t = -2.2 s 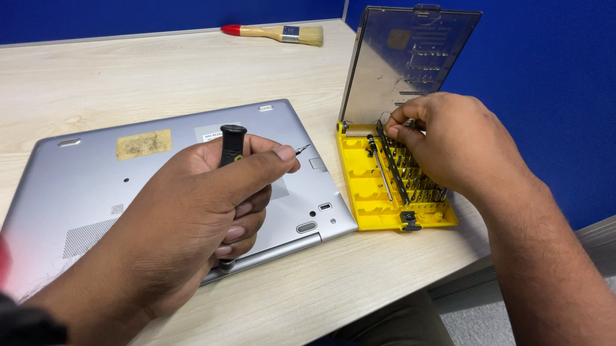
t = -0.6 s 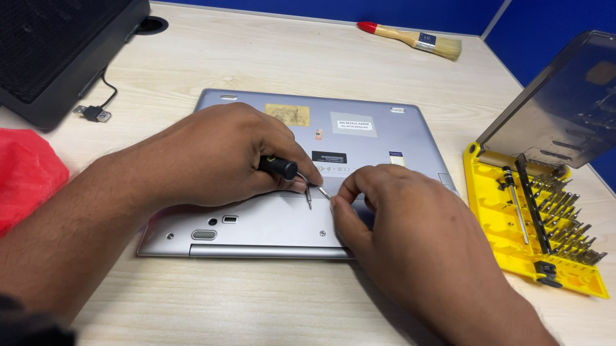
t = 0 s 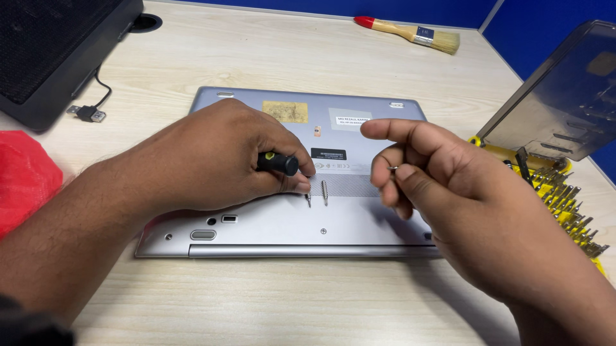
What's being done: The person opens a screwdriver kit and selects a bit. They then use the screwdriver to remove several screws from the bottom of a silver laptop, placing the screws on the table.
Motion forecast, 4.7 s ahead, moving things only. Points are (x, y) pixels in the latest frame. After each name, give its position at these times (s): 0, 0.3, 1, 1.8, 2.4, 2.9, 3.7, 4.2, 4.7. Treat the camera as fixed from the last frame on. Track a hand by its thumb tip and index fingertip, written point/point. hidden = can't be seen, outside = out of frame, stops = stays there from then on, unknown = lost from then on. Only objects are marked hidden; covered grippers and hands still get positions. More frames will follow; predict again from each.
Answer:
small metal screwdriver bit: (394, 169) (354, 177) (345, 196) (346, 194) (350, 189) (359, 196) stops
left hand: (310, 192)/(308, 176) (318, 190)/(310, 175) (314, 197)/(310, 176) (313, 198)/(309, 176) (310, 195)/(308, 177) (309, 196)/(308, 177) (291, 187)/(299, 175) (291, 192)/(321, 184) (288, 193)/(316, 183)
right hand: (390, 166)/(368, 137) (360, 171)/(366, 126) (346, 187)/(336, 190) (350, 183)/(353, 176) (357, 184)/(384, 204) (375, 172)/(399, 191) (334, 203)/(327, 191) (368, 144)/(364, 139) (370, 160)/(365, 156)

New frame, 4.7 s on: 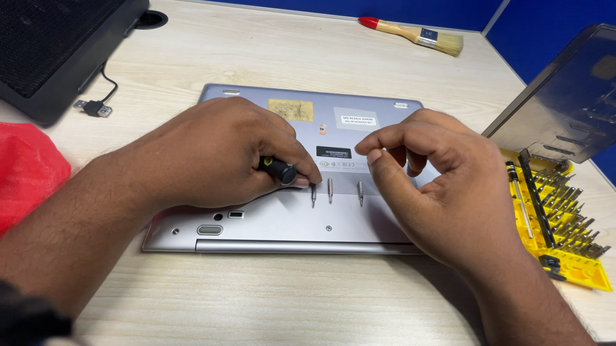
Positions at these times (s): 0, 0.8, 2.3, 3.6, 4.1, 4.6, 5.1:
black and yellow screwdriver: (273, 168) (275, 170) (296, 175) (283, 167) (305, 166) (312, 175) (285, 157)
small metal screwdriver bit: (313, 195) (311, 193) (318, 198) (321, 191) (319, 192) (321, 199) (322, 180)
small metal screwdriver bit: (360, 192) (360, 192) (360, 192) (360, 192) (360, 192) (352, 199) (345, 200)
left hand: (289, 188)/(317, 178) (280, 186)/(318, 179) (285, 178)/(315, 182) (304, 185)/(321, 177) (304, 172)/(323, 173) (306, 169)/(327, 177) (289, 171)/(315, 161)
right hand: (371, 155)/(366, 151) (351, 212)/(322, 199) (365, 176)/(357, 156) (330, 209)/(342, 210) (382, 194)/(383, 177) (366, 208)/(367, 198) (370, 208)/(374, 197)

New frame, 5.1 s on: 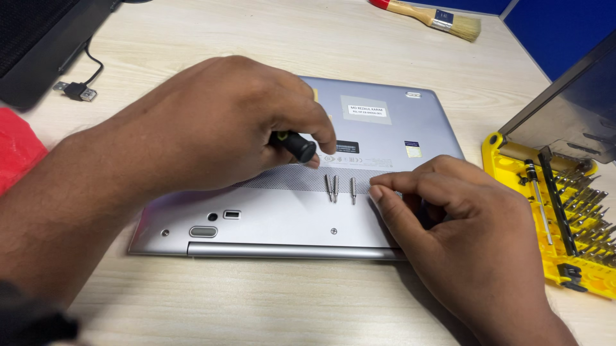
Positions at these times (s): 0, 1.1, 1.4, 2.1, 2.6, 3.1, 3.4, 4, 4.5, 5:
black and yellow screwdriver: (290, 143) (260, 73) (252, 41) hidden hidden (251, 59) (251, 60) (236, 26) stops
small metal screwdriver bit: (336, 187) (337, 180) (352, 178) (347, 182) (342, 168) (342, 168) (342, 168) (342, 168) hidden hidden
small metal screwdriver bit: (352, 189) (356, 173) (357, 169) (360, 167) (361, 166) (361, 166) (361, 166) (346, 119) (305, 110) (307, 108)
left hand: (294, 158)/(322, 148) (266, 12)/(313, 38) outside/(261, 5) (284, 2)/(291, 74) outside/(293, 71) outside/(288, 52) outside/(286, 51) outside outside outside
right hand: (379, 199)/(383, 187) (350, 185)/(389, 194) (375, 174)/(385, 178) (354, 179)/(365, 176) (363, 150)/(390, 161) (401, 142)/(381, 135) (386, 161)/(390, 157) (355, 130)/(363, 131) (314, 123)/(316, 131) (313, 119)/(320, 126)

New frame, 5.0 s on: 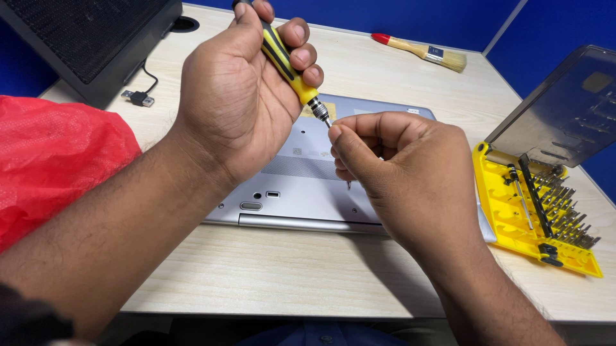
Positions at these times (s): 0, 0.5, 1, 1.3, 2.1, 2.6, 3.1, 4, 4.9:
black and yellow screwdriver: (280, 57) (288, 72) (288, 98) (266, 105) (224, 113) (219, 115) (217, 117) (212, 124) (213, 128)
small metal screwdriver bit: (329, 123) (324, 136) (271, 181) (236, 188) (215, 193) (214, 193) (215, 192) (217, 190) (220, 193)
left hand: (241, 1)/(266, 12) (255, 13)/(283, 26) (290, 34)/(329, 66) (233, 66)/(274, 87) (208, 67)/(235, 67) (199, 65)/(223, 67) (196, 71)/(218, 76) (183, 76)/(211, 104) (184, 85)/(218, 114)
right hand: (335, 132)/(338, 139) (334, 135)/(326, 145) (268, 137)/(278, 111) (244, 126)/(245, 124) (216, 147)/(221, 109) (214, 155)/(223, 110) (218, 152)/(218, 92) (212, 172)/(213, 148) (208, 182)/(231, 171)

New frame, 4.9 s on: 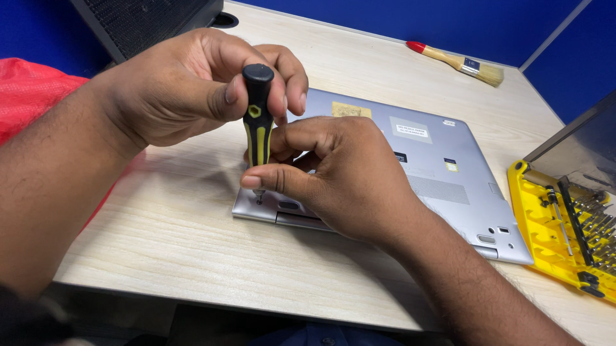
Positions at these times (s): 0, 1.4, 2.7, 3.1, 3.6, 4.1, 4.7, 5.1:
black and yellow screwdriver: (258, 133) (249, 130) (236, 132) (377, 140) (520, 211) (530, 204) (527, 203) (524, 201)
small metal screwdriver bit: hidden (390, 181) (412, 193) (465, 202) (529, 212) (588, 222) (588, 182) (561, 178)
small metal screwdriver bit: (259, 198) (259, 195) (256, 199) (350, 210) (495, 272) (518, 273) (517, 273) (511, 271)
left hand: (242, 91)/(265, 119) (236, 111)/(253, 96) (215, 130)/(243, 113) (382, 107)/(388, 113) (552, 181)/(539, 194) (553, 170)/(545, 184) (549, 169)/(541, 183) (548, 168)/(537, 182)
right hand: (246, 185)/(266, 175) (401, 182)/(400, 171) (434, 193)/(427, 191) (494, 190)/(469, 179) outside (612, 226)/(608, 224) (596, 186)/(597, 188) (566, 184)/(577, 186)

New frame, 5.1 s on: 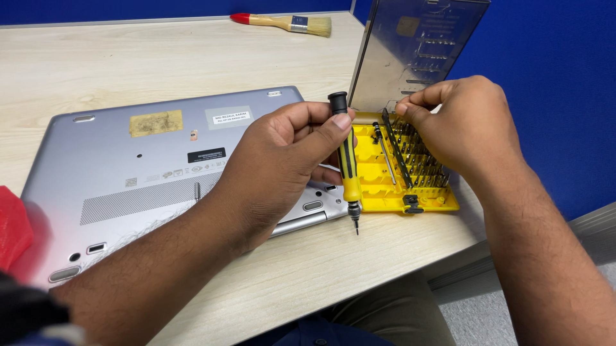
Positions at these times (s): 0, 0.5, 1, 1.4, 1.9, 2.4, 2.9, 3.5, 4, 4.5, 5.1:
small metal screwdriver bit: (398, 106) (396, 107) (422, 119) (404, 124) (404, 124) (401, 128) (401, 129) hidden hidden hidden hidden
right hand: (401, 111)/(412, 108) (398, 114)/(408, 108) (430, 111)/(442, 106) (407, 123)/(415, 116) (407, 121)/(417, 116) (404, 127)/(413, 120) (413, 124)/(412, 122) (430, 150)/(424, 135) (453, 219)/(434, 127) (432, 219)/(435, 132) (433, 219)/(437, 133)

